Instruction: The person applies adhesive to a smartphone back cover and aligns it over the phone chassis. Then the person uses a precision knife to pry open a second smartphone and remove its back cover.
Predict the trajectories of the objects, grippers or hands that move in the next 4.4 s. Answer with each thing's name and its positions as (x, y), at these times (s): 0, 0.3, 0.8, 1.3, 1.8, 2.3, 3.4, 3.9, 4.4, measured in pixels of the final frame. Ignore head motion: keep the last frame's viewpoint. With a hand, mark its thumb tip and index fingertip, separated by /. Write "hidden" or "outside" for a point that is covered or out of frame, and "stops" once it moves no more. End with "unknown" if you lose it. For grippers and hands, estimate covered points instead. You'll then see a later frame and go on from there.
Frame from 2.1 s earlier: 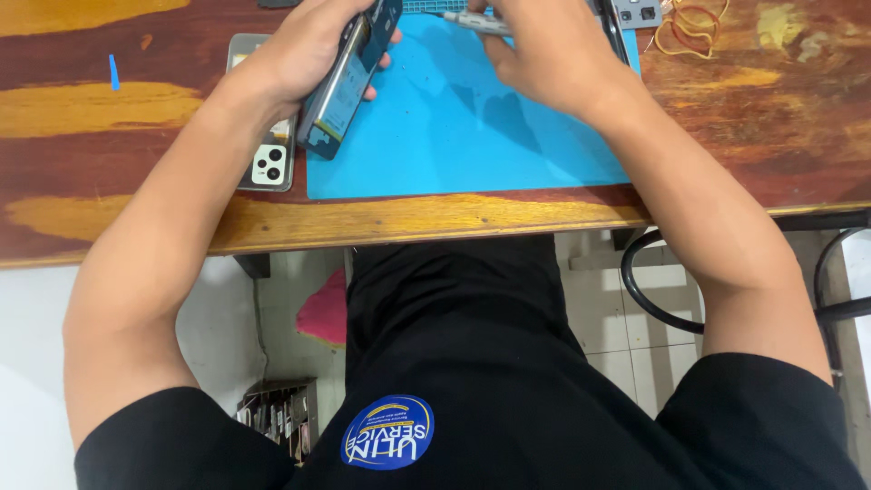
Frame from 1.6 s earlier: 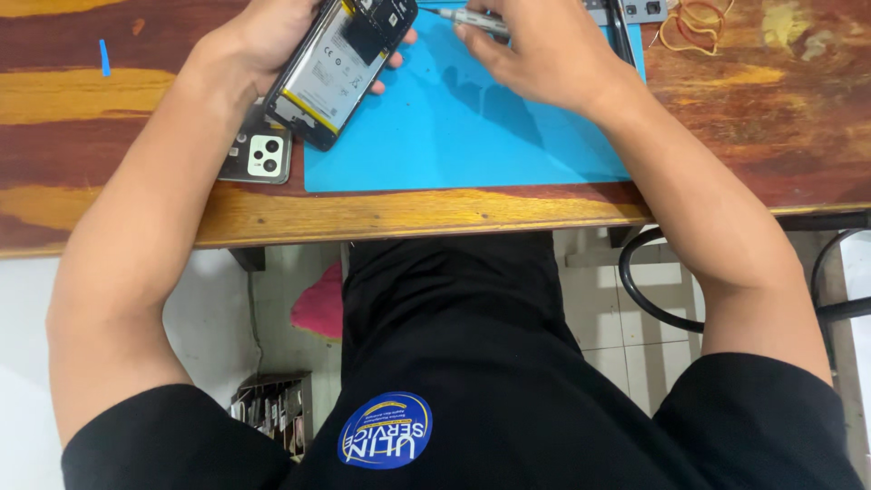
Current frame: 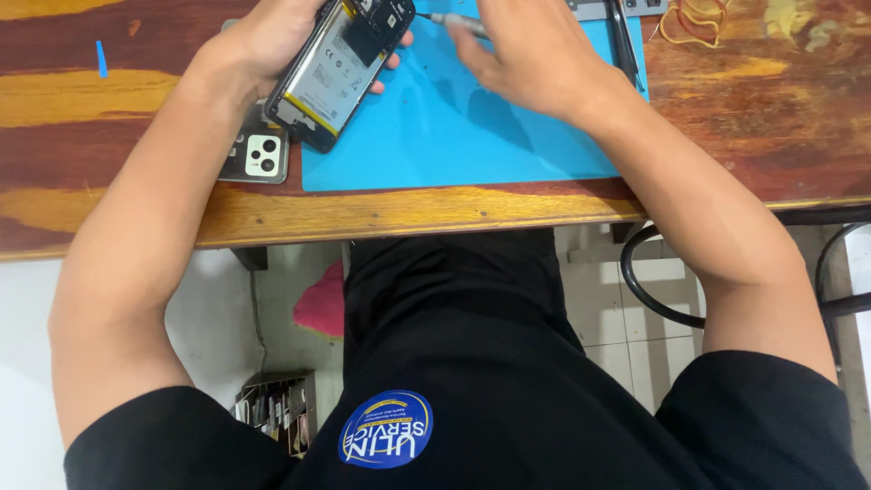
silver precision screwdriver: (468, 24) (483, 20) (444, 7) (433, 8) (427, 12) (461, 35) (465, 20) (466, 21) (486, 9)
right hand: (478, 42)/(470, 1) (486, 38)/(477, 11) (436, 24)/(430, 4) (426, 25)/(422, 8) (419, 39)/(425, 30) (456, 55)/(463, 41) (455, 41)/outside (459, 45)/outside (484, 29)/outside

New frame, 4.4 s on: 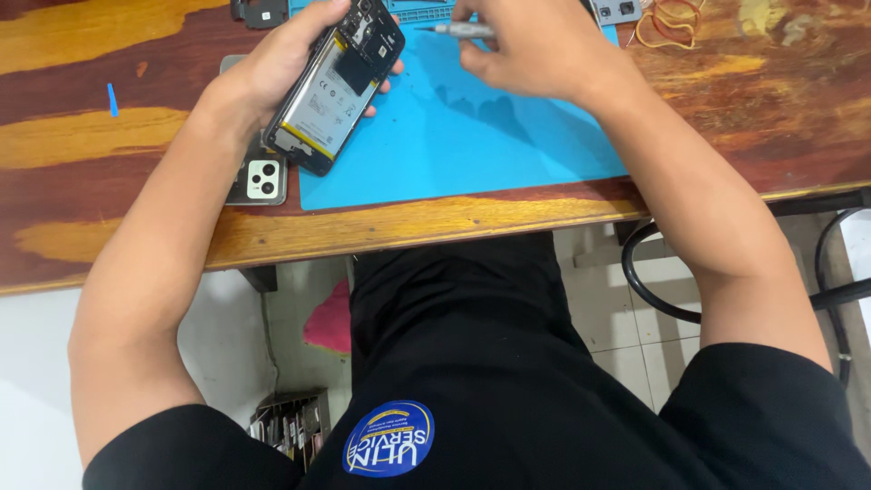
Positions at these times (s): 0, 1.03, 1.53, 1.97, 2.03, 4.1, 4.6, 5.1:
opened smartphone with exposed battery: (335, 86) (337, 84) (343, 89) (334, 82) (325, 78) (334, 90) (338, 90) (348, 105)
silver precision screwdriver: (470, 30) (456, 42) (469, 24) (480, 8) (482, 6) (444, 35) (449, 31) (422, 47)
left hand: outside/(392, 38) outside/(390, 45) (390, 34)/outside (370, 16)/(381, 25) (350, 1)/(376, 28) (353, 4)/(387, 42) (361, 11)/(391, 39) (372, 15)/(407, 50)
right hand: (469, 49)/(463, 21) (440, 49)/(449, 24) unknown

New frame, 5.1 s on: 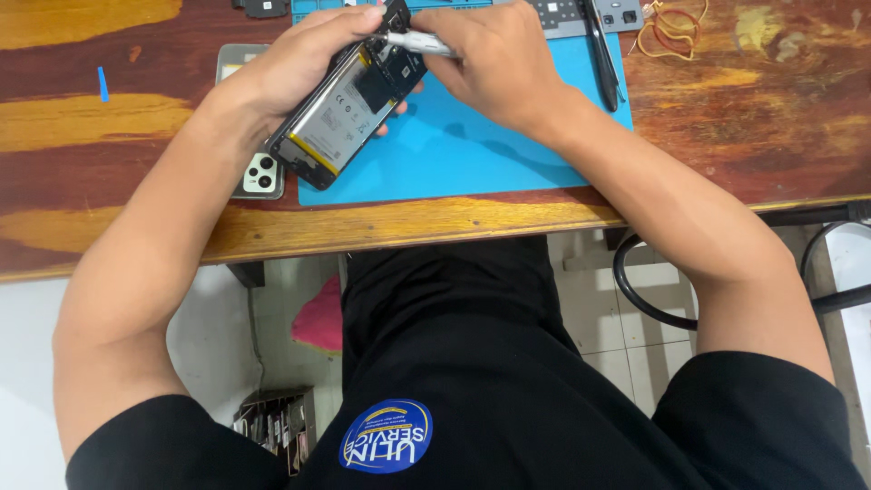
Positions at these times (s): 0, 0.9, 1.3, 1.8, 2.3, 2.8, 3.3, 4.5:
opened smartphone with exposed battery: (348, 99) (351, 105) (354, 106) (324, 60) (327, 62) (329, 66) (331, 74) (327, 81)
silver precision screwdriver: (425, 45) (424, 51) (435, 46) (455, 53) (452, 25) (434, 39) (406, 55) (420, 59)
left hand: (376, 10)/(409, 47) (381, 4)/(414, 53) (382, 11)/(411, 54) outside/(369, 10) outside/(376, 13) outside/(380, 17) outside/(387, 26) outside/(384, 32)
right hand: (430, 51)/(424, 27) (422, 64)/(427, 27) (428, 60)/(434, 36) (465, 70)/(458, 47) (436, 33)/(442, 21) (422, 48)/(421, 30) (405, 59)/(427, 58) (435, 68)/(414, 24)

